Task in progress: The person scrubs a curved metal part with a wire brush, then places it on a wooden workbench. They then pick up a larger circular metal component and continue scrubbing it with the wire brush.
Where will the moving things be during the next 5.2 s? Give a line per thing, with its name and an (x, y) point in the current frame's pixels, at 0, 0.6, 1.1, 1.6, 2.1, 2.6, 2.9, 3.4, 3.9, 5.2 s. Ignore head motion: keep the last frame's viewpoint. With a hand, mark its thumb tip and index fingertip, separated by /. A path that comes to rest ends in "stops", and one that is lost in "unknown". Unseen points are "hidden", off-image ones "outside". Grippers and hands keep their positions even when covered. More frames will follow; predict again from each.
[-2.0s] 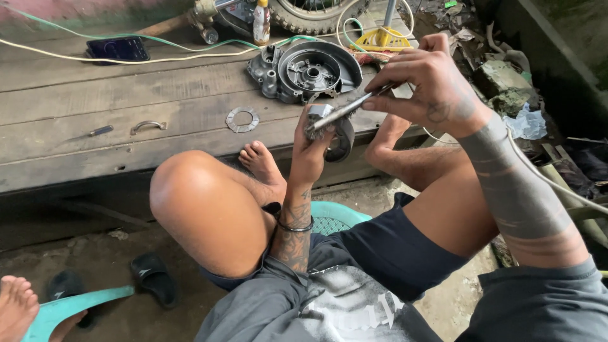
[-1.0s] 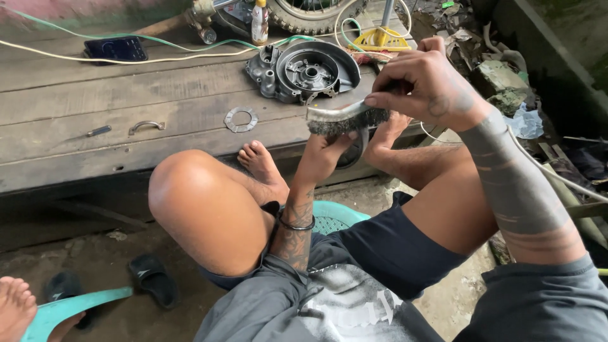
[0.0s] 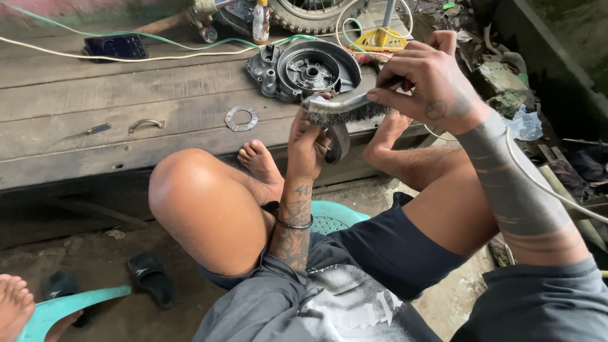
wire brush with red handle: (354, 105) (347, 110) (336, 107) (334, 91) (330, 105) (326, 100) (332, 98) (341, 91) (344, 90) (360, 85)
curved metal brake shoe: (338, 135) (338, 141) (328, 135) (319, 114) (310, 117) (308, 115) (310, 116) stops
left hand: (322, 126)/(322, 96) (310, 122)/(318, 115) (302, 116)/(316, 106) (294, 115)/(297, 104) (290, 111)/(287, 108) (290, 112)/(287, 108) (291, 114)/(289, 107) (294, 120)/(289, 107) stops
right hand: (372, 98)/(386, 91) (364, 107)/(378, 92) (353, 106)/(365, 102) (350, 101)/(356, 99) (343, 120)/(350, 113) (343, 112)/(345, 115) (348, 106)/(346, 113) (354, 105)/(350, 107) (356, 111)/(354, 108) (366, 121)/(350, 101)

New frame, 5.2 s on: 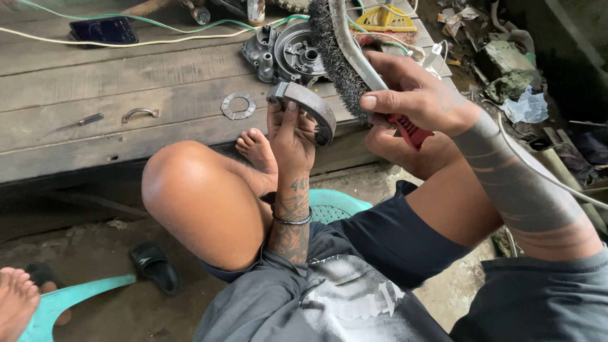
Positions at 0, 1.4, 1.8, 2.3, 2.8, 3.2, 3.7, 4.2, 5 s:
wire brush with red handle: (359, 68) (359, 66) (356, 64) (343, 84) (338, 82) (333, 87) (334, 87) (336, 94) (334, 99)
left hand: (290, 108)/(285, 97) (290, 108)/(286, 95) (289, 109)/(284, 96) (289, 107)/(286, 96) (309, 107)/(301, 92) (299, 105)/(294, 91) (294, 106)/(289, 92) (292, 109)/(283, 96) (288, 115)/(289, 107)
right hand: (365, 107)/(349, 86) (385, 78)/(369, 61) (378, 86)/(365, 56) (360, 108)/(351, 98) (358, 90)/(346, 91) (357, 104)/(346, 87) (360, 105)/(350, 89) (366, 110)/(356, 98) (366, 119)/(358, 105)

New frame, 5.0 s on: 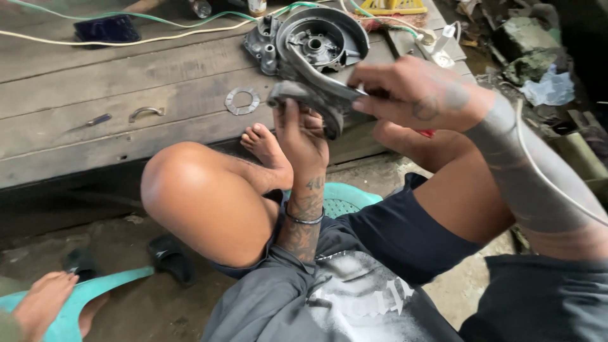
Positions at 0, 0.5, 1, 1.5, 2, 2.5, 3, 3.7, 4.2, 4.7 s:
wire brush with red handle: (333, 87) (333, 73) (335, 58) (336, 93) (340, 106) (329, 80) (326, 70) (328, 91) (374, 82) (439, 56)
curved metal brake shoe: (313, 100) (337, 103) (349, 105) (309, 96) (291, 97) (312, 97) (312, 98) (291, 90) (317, 96) (272, 98)
left hand: (289, 105)/(290, 97) (317, 106)/(316, 100) (329, 105)/(326, 97) (281, 98)/(286, 92) (263, 98)/(263, 99) (290, 102)/(291, 95) (291, 102)/(291, 92) (277, 96)/(270, 85) (306, 92)/(298, 62) (258, 96)/(246, 82)
right hand: (366, 107)/(358, 92) (365, 95)/(362, 79) (356, 81)/(358, 68) (360, 111)/(363, 105) (365, 117)/(366, 111) (348, 103)/(348, 93) (343, 97)/(350, 83) (350, 111)/(349, 103) (393, 85)/(396, 86) (465, 79)/(454, 68)

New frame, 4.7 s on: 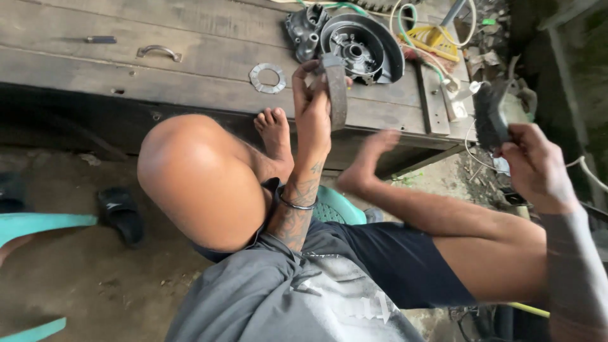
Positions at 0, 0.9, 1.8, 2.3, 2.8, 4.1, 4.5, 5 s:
wire brush with red handle: (496, 119) (485, 136) (500, 72) (487, 104) (451, 88) (453, 66) (451, 78) (415, 119)
curved metal brake shoe: (335, 90) (422, 92) (474, 70) (459, 105) (431, 89) (417, 82) (421, 77) (407, 97)
left hand: (324, 83)/(317, 64) (416, 79)/(433, 68) (463, 75)/(475, 62) (453, 104)/(461, 99) (413, 98)/(427, 77) (405, 97)/(416, 88) (413, 106)/(419, 85) (405, 98)/(404, 81)
right hand: (510, 149)/(504, 135) (507, 145)/(506, 132) (505, 87)/(505, 78) (502, 113)/(500, 103) (463, 84)/(458, 82) (460, 75)/(459, 72) (456, 87)/(449, 87) (418, 132)/(415, 125)

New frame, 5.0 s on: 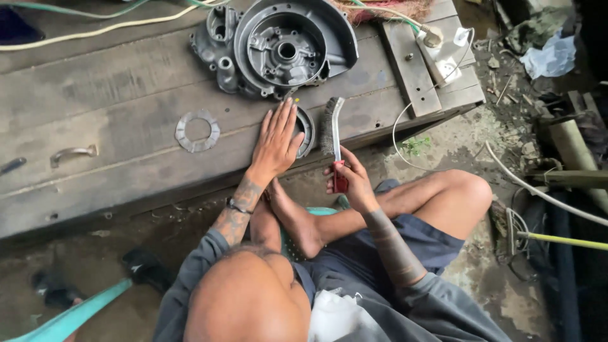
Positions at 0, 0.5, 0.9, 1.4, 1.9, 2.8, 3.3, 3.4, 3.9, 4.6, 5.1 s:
wire brush with red handle: (334, 143) (329, 135) (334, 139) (335, 151) (335, 152) (337, 143) (335, 130) (334, 130) (336, 146) (332, 132) (329, 141)
left hand: (303, 133)/(296, 106) (298, 139)/(297, 110) (295, 148)/(304, 116) (297, 146)/(304, 115) (297, 144)/(306, 115) (299, 143)/(308, 117) (298, 141)/(310, 116) (297, 141)/(310, 116) (297, 139)/(308, 113) (298, 139)/(303, 112) (296, 142)/(296, 117)
right hand: (339, 165)/(338, 146) (341, 153)/(339, 137) (345, 158)/(340, 142) (351, 174)/(344, 156) (348, 174)/(343, 156) (349, 166)/(344, 149) (346, 154)/(342, 137) (345, 159)/(342, 140) (340, 174)/(341, 152) (338, 158)/(337, 140) (331, 176)/(333, 150)

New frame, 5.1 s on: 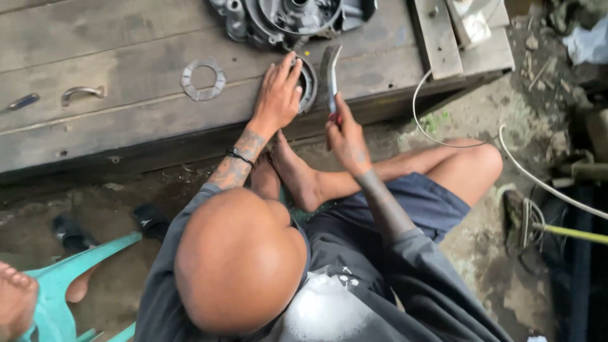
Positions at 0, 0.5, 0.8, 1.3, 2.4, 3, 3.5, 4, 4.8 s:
wire brush with red handle: (332, 87) (328, 108) (329, 99) (320, 124) (318, 128) (325, 111) (324, 122) (324, 122) (327, 110)
right hand: (332, 126)/(336, 98) (322, 147)/(334, 117) (320, 135)/(335, 106) (311, 162)/(326, 133) (311, 166)/(325, 134) (323, 143)/(334, 110) (319, 154)/(333, 121) (318, 153)/(332, 122) (312, 140)/(330, 111)

